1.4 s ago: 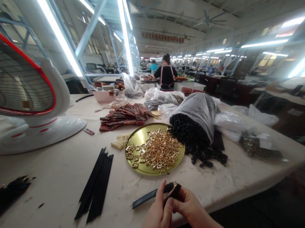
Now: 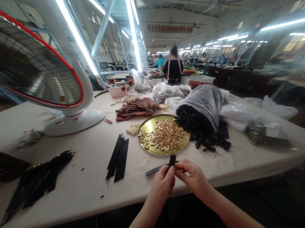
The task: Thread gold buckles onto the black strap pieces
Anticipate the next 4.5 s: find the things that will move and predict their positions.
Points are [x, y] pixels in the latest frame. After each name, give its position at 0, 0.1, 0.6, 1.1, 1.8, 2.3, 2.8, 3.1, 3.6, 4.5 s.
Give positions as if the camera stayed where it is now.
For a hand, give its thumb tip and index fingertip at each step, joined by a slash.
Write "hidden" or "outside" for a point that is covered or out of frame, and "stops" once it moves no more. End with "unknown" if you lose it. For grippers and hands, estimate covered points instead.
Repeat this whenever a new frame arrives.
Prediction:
black leather strap: [171, 167] [171, 167] [175, 172] [172, 170] [172, 175] [173, 178] stops
gold buckle: [177, 163] [178, 166] [180, 161] [176, 162] [175, 169] [175, 177] [175, 178] [174, 177] [175, 179] [176, 178]
left hand: [175, 166]/[175, 173] [174, 167]/[176, 174] [179, 173]/[181, 178] [174, 171]/[177, 177] [173, 176]/[175, 185] [175, 181]/[177, 184] [175, 183]/[176, 188] [176, 180]/[175, 190] [177, 181]/[178, 189] [177, 182]/[177, 189]
right hand: [175, 173]/[172, 169] [176, 172]/[173, 169] [177, 165]/[174, 163] [181, 159]/[174, 158] [177, 166]/[177, 167] [176, 174]/[175, 174] [176, 175]/[176, 174] [176, 175]/[176, 179] [179, 176]/[177, 179] [178, 177]/[176, 176]

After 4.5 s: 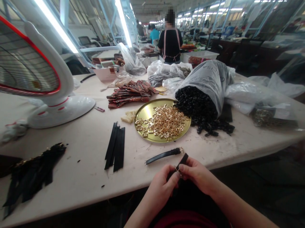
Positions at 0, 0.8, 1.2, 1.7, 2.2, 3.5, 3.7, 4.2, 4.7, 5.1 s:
black leather strap: [175, 169] [173, 160] [176, 159] [177, 157] [177, 155] [171, 155] [172, 154] [180, 171] [179, 180] [178, 179]
gold buckle: [177, 168] [172, 158] hidden hidden hidden hidden [175, 156] [182, 163] [190, 171] [187, 171]
small black keeper loop: hidden hidden hidden [196, 132] [184, 148] [177, 150] [179, 151] hidden hidden hidden
left hand: [178, 173]/[179, 178] [177, 160]/[172, 168] [180, 157]/[177, 159] [181, 157]/[178, 161] [179, 156]/[175, 162] [175, 155]/[176, 159] [175, 158]/[174, 149] [180, 169]/[175, 174] [182, 186]/[181, 182] [180, 180]/[179, 177]
right hand: [179, 168]/[177, 166] [179, 166]/[174, 162] [189, 152]/[185, 150] [197, 134]/[197, 135] [187, 150]/[183, 142] [177, 152]/[177, 152] [178, 152]/[179, 155] [187, 168]/[183, 167] [186, 181]/[188, 173] [181, 177]/[181, 174]

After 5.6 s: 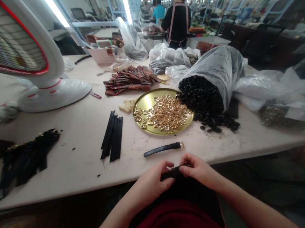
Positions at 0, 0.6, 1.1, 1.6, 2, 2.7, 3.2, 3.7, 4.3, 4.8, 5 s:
black leather strap: [172, 173] [178, 178] [177, 180] [180, 183] [175, 172] [177, 183] [176, 176] [176, 174] [171, 159] [162, 157] [162, 155]
gold buckle: [187, 165] [192, 173] [191, 173] hidden hidden hidden hidden hidden hidden hidden hidden
left hand: [173, 180]/[177, 170] [181, 186]/[186, 178] [179, 189]/[183, 181] [176, 185]/[177, 186] [177, 179]/[178, 171] [177, 193]/[178, 183] [172, 179]/[172, 182] [172, 173]/[171, 176] [172, 160]/[178, 161] [120, 131]/[115, 132] [119, 133]/[114, 135]
right hand: [179, 169]/[182, 168] [185, 178]/[184, 178] [184, 181]/[185, 181] [186, 186]/[184, 183] [182, 170]/[183, 169] [185, 183]/[184, 180] [182, 171]/[179, 169] [176, 179]/[173, 168] [176, 163]/[171, 156] [175, 159]/[172, 144] [177, 157]/[175, 144]

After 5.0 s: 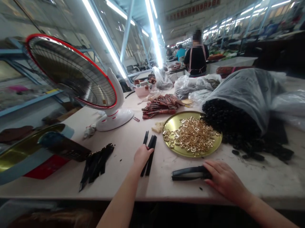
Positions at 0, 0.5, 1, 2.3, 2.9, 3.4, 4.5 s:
black leather strap: [148, 154] [199, 187] [218, 201] hidden hidden outside [234, 200]
small black keeper loop: hidden hidden hidden [235, 154] [275, 225] outside [245, 191]
left hand: [153, 149]/[150, 151] [192, 178]/[190, 178] [201, 186]/[201, 184] outside outside outside [234, 204]/[238, 216]
right hand: [208, 181]/[204, 166] [213, 197]/[210, 203] [232, 212]/[231, 217] [237, 156]/[237, 156] outside/[273, 215] outside [252, 193]/[253, 196]

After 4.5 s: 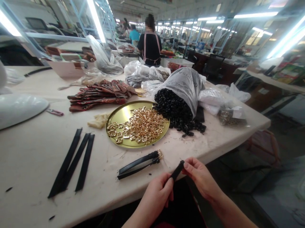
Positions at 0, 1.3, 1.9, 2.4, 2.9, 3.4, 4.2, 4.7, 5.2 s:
black leather strap: [174, 175] [175, 179] [150, 159] [137, 159] [145, 162] [154, 167] [155, 166] [155, 171] [161, 173]
small black keeper loop: [182, 165] [177, 177] hidden hidden hidden hidden hidden hidden hidden
gold buckle: hidden hidden [159, 125] [155, 132] [155, 158] [165, 158] [153, 165] [154, 170] [160, 175]
left hand: [174, 179]/[177, 187] [178, 182]/[178, 181] [150, 152]/[155, 162] [140, 145]/[145, 151] [156, 159]/[153, 161] [155, 169]/[158, 173] [155, 170]/[156, 174] [159, 174]/[155, 177] [162, 176]/[160, 181]
right hand: [185, 164]/[186, 166] [178, 186]/[173, 171] [161, 126]/[160, 126] [154, 133]/[157, 134] [161, 167]/[155, 164] [168, 159]/[167, 161] [154, 168]/[155, 165] [158, 166]/[159, 172] [162, 175]/[162, 175]

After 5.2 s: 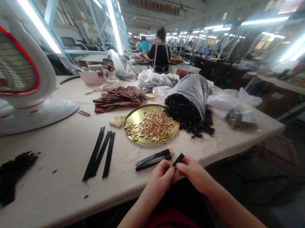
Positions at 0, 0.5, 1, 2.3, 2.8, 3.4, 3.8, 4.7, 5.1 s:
black leather strap: [175, 165] [173, 161] [172, 158] [173, 163] [171, 157] [171, 153] [172, 143] [175, 161] [174, 167]
gold buckle: [173, 166] [173, 163] [171, 157] [173, 163] [171, 156] hidden hidden [170, 160] [174, 163]
small black keeper loop: hidden hidden hidden hidden hidden [191, 134] [179, 138] [178, 160] hidden
left hand: [176, 167]/[174, 171] [176, 165]/[173, 171] [174, 161]/[174, 166] [174, 165]/[172, 171] [173, 157]/[170, 163] [174, 151]/[172, 157] [174, 142]/[173, 148] [175, 163]/[173, 155] [174, 167]/[171, 156]
right hand: [176, 166]/[175, 166] [175, 159]/[174, 162] [175, 156]/[179, 160] [177, 166]/[173, 165] [175, 158]/[172, 158] [191, 127]/[191, 127] [181, 138]/[180, 137] [185, 156]/[177, 161] [176, 169]/[174, 164]

